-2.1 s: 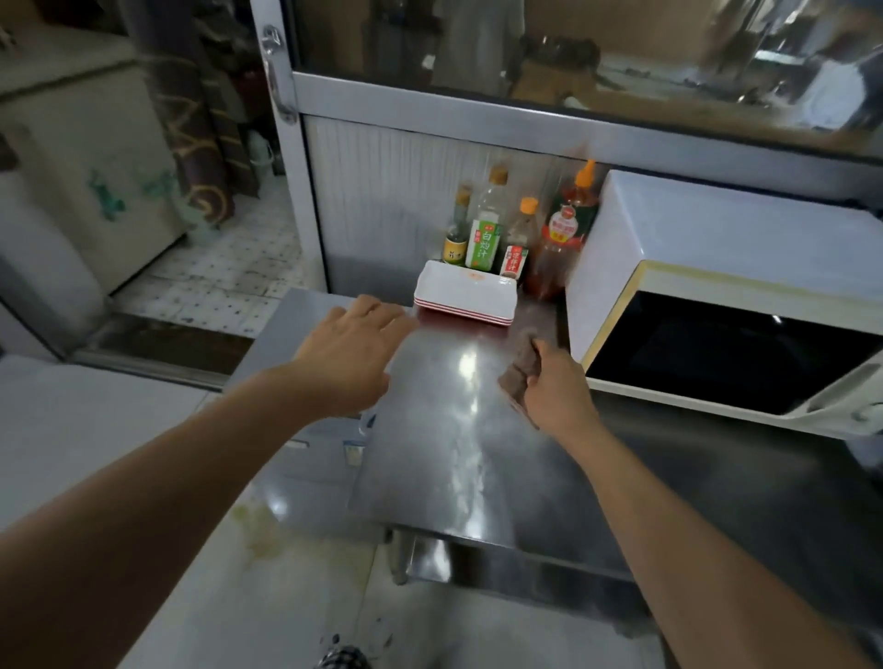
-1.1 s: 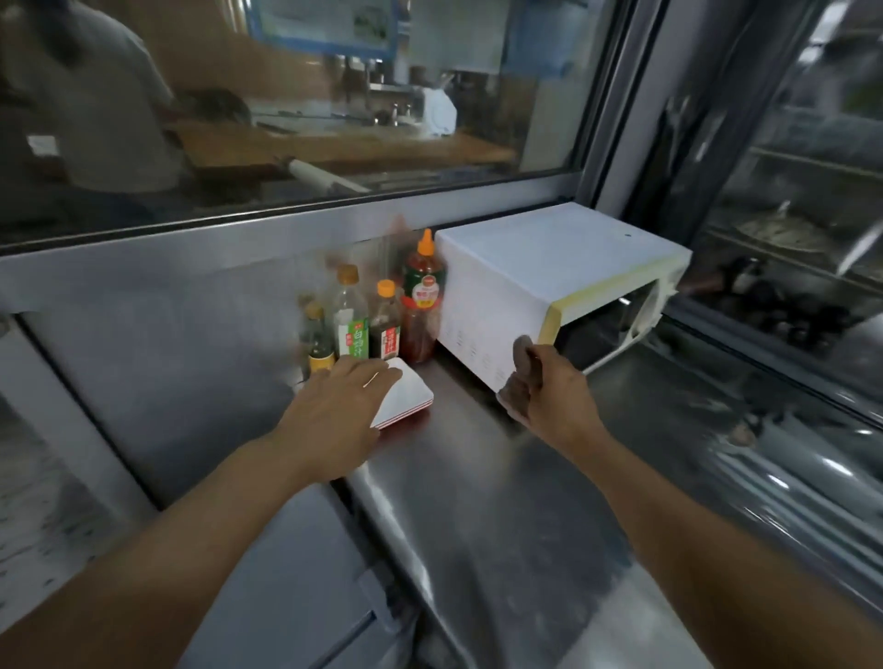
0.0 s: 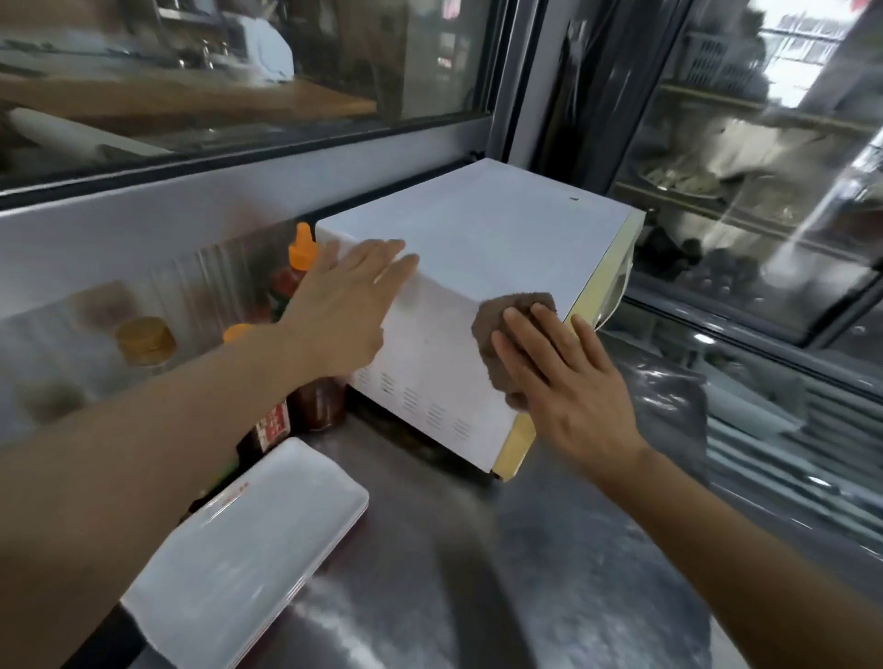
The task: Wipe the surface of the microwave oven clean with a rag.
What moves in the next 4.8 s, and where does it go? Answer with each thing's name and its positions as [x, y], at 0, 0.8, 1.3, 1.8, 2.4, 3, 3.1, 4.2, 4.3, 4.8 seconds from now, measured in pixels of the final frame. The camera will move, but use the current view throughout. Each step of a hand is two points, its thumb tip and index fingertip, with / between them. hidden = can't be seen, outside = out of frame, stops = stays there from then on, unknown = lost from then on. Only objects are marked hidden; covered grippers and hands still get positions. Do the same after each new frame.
brown rag: [505, 335] [475, 324] [430, 307] [395, 286] [365, 265] [363, 285] [366, 329] [430, 390] [438, 409] [479, 417]
left hand: [376, 325]/[412, 248] [363, 300]/[406, 239] [349, 326]/[387, 239] [351, 320]/[387, 239] [341, 310]/[375, 241] [332, 305]/[372, 212] [334, 304]/[373, 215] [372, 328]/[405, 244] [369, 334]/[404, 244] [376, 341]/[406, 244]
right hand: [521, 380]/[505, 326] [482, 365]/[471, 311] [443, 353]/[424, 303] [415, 332]/[395, 293] [395, 332]/[367, 282] [385, 352]/[356, 306] [386, 383]/[355, 341] [458, 442]/[428, 401] [471, 464]/[441, 423] [506, 462]/[478, 417]

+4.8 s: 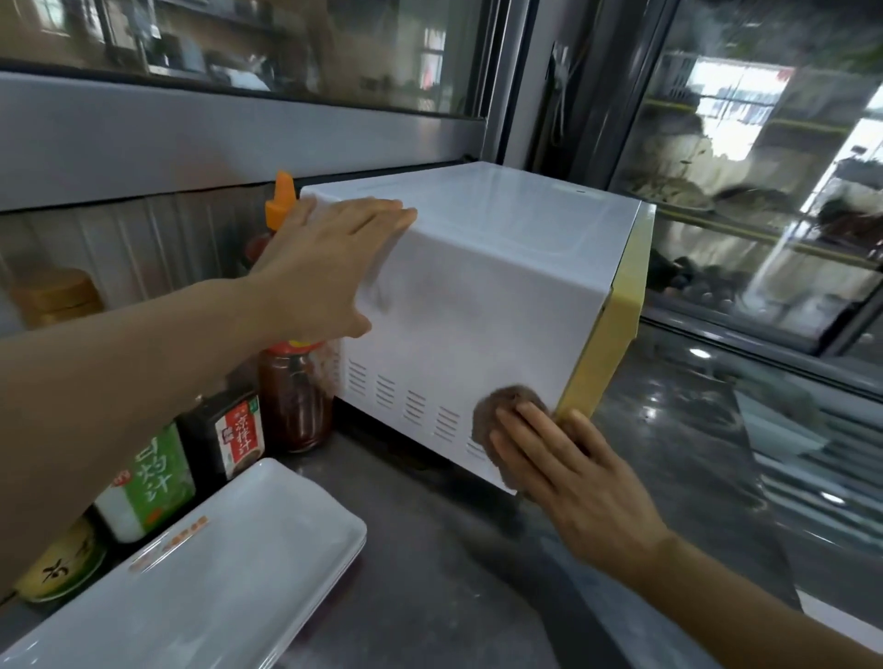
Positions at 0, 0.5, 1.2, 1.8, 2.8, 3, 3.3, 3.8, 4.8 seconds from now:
brown rag: [504, 419] [493, 439] [381, 385] [360, 367] [370, 397] [429, 431] [369, 396] [462, 446] [623, 412]
left hand: [373, 327]/[410, 202] [370, 324]/[411, 205] [332, 306]/[416, 210] [326, 305]/[412, 206] unknown
right hand: [543, 474]/[503, 419] [524, 493]/[491, 441] [409, 443]/[372, 393] [378, 426]/[345, 376] [402, 451]/[363, 426] [496, 494]/[441, 459] [386, 448]/[351, 414] [489, 507]/[441, 470] [622, 449]/[620, 393]

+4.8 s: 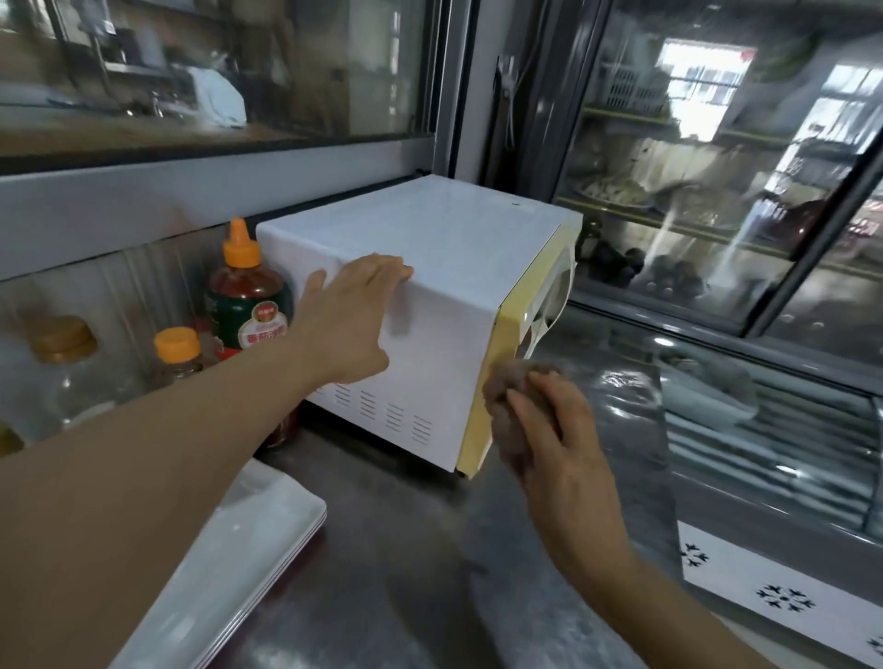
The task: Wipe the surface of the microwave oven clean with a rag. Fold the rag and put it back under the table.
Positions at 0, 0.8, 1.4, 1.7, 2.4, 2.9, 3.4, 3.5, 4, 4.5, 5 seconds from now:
brown rag: [510, 400] [469, 448] [495, 479] [531, 476] outside hidden hidden hidden outside outside [846, 407]
left hand: [380, 354]/[406, 264] [385, 358]/[405, 270] [374, 364]/[403, 262] [391, 417]/[428, 307] outside unknown
right hand: [510, 428]/[507, 386] [466, 449]/[492, 441] [501, 480]/[512, 462] [538, 489]/[525, 455] outside unknown

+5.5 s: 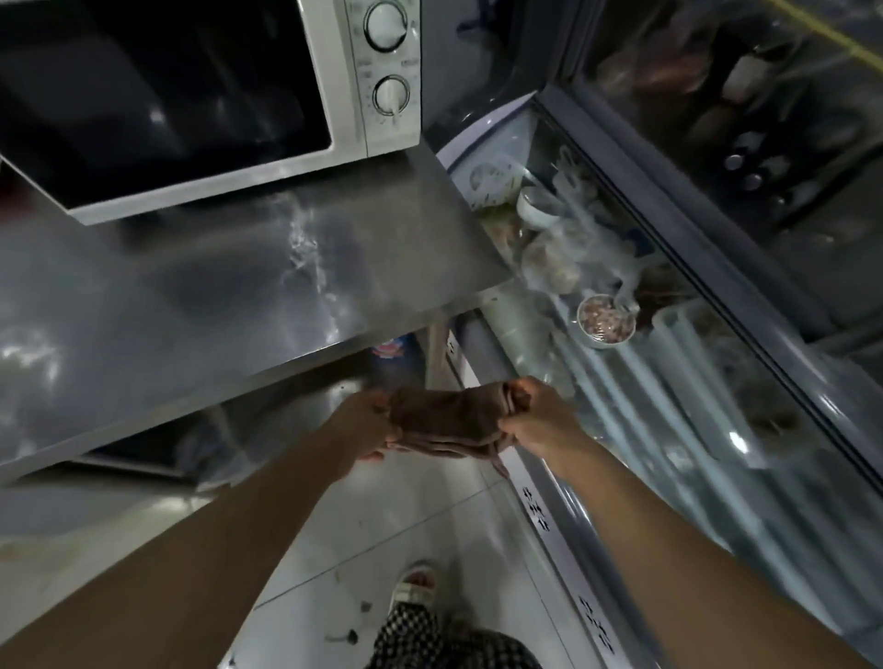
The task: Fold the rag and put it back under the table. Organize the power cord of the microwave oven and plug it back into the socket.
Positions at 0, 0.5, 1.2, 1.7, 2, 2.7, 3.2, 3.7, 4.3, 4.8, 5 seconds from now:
brown rag: [448, 419] [413, 416] [383, 407] [380, 394] [381, 398] [381, 398] [381, 398] [381, 398] hidden hidden hidden
left hand: [398, 437]/[403, 397] [373, 442]/[369, 422] [358, 415]/[360, 413] [357, 406]/[355, 398] [362, 427]/[353, 406] [355, 461]/[344, 415] [302, 403]/[296, 336] [312, 175]/[308, 96] outside outside outside
right hand: [501, 428]/[499, 390] [450, 411]/[440, 384] [405, 394]/[401, 379] [399, 393]/[399, 365] [403, 419]/[397, 384] [417, 442]/[401, 388] [406, 379]/[402, 294] [462, 175]/[475, 74] outside outside outside

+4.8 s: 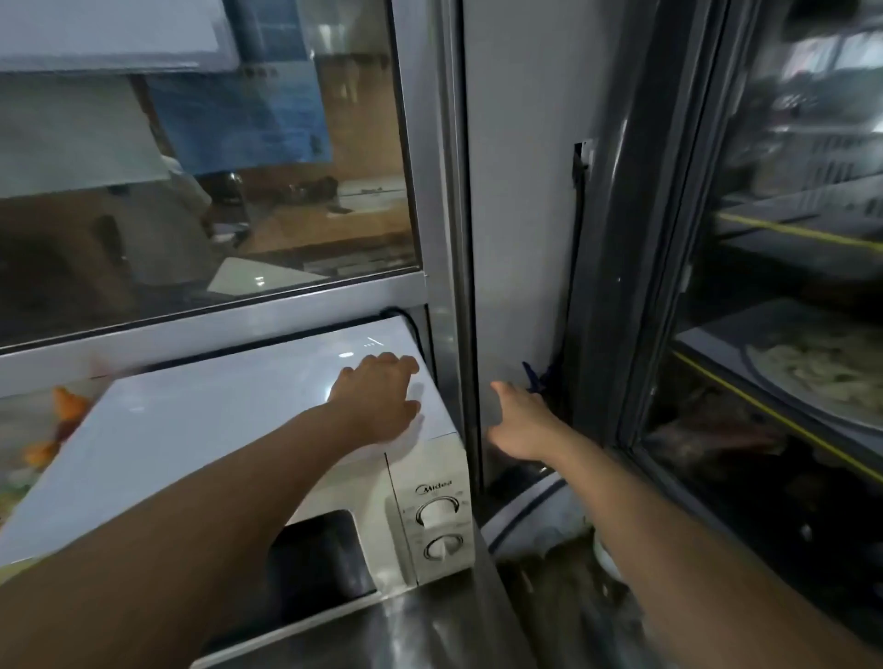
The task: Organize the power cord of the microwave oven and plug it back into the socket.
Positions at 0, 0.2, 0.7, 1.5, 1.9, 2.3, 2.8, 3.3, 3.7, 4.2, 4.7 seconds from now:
black power cord: [411, 328] [411, 328] [411, 328] [445, 327] [485, 299] [490, 290] [485, 280] [517, 228] [528, 192] [588, 114] [591, 62]
left hand: [419, 397]/[415, 359] [422, 364]/[418, 334] [416, 327]/[420, 313] [414, 327]/[416, 311] [441, 328]/[446, 305] [447, 306]/[449, 305] [424, 272]/[424, 274] [484, 227]/[486, 231] [443, 184]/[445, 192] [511, 142]/[512, 156] [479, 121]/[485, 132]
right hand: [484, 427]/[493, 379] [462, 406]/[477, 367] [441, 393]/[451, 367] [433, 386]/[435, 380] [474, 349]/[470, 346] [476, 322]/[468, 316] [493, 347]/[493, 356] [507, 266]/[506, 272] [561, 289]/[551, 297] [597, 189]/[592, 197] [620, 163]/[617, 170]

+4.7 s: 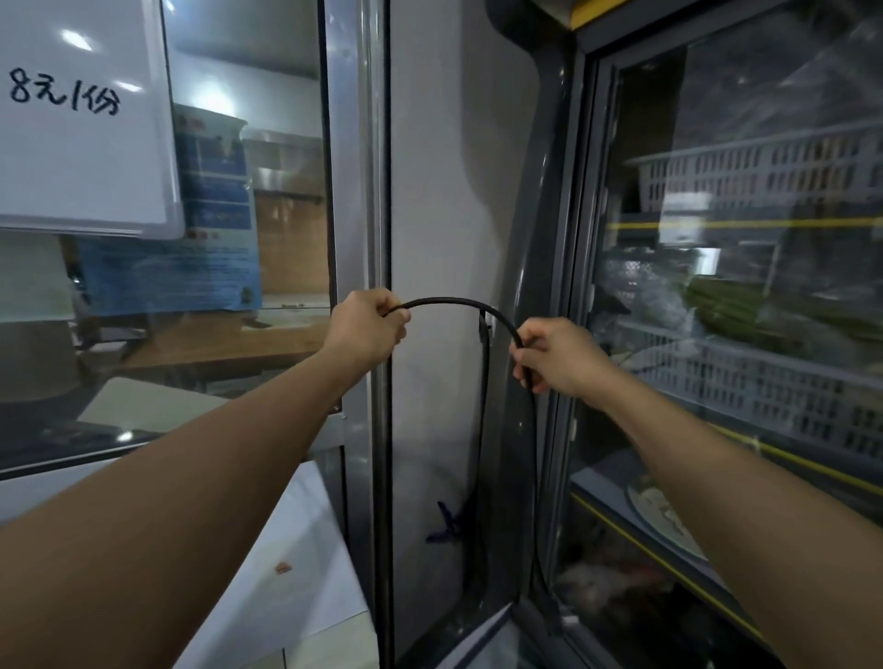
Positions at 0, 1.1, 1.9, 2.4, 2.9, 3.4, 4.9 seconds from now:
black power cord: [486, 309] [498, 269] [471, 306] [440, 348] [425, 368] [366, 396] [346, 410]
left hand: [402, 309]/[407, 320] [404, 379]/[385, 356] [396, 364]/[396, 359] [376, 393]/[379, 384] [359, 407]/[364, 406] [333, 409]/[335, 407] [310, 421]/[312, 419]
right hand: [514, 351]/[512, 358] [545, 294]/[537, 293] [503, 323]/[510, 279] [464, 337]/[453, 339] [467, 360]/[458, 355] [386, 394]/[378, 407] [357, 421]/[370, 428]

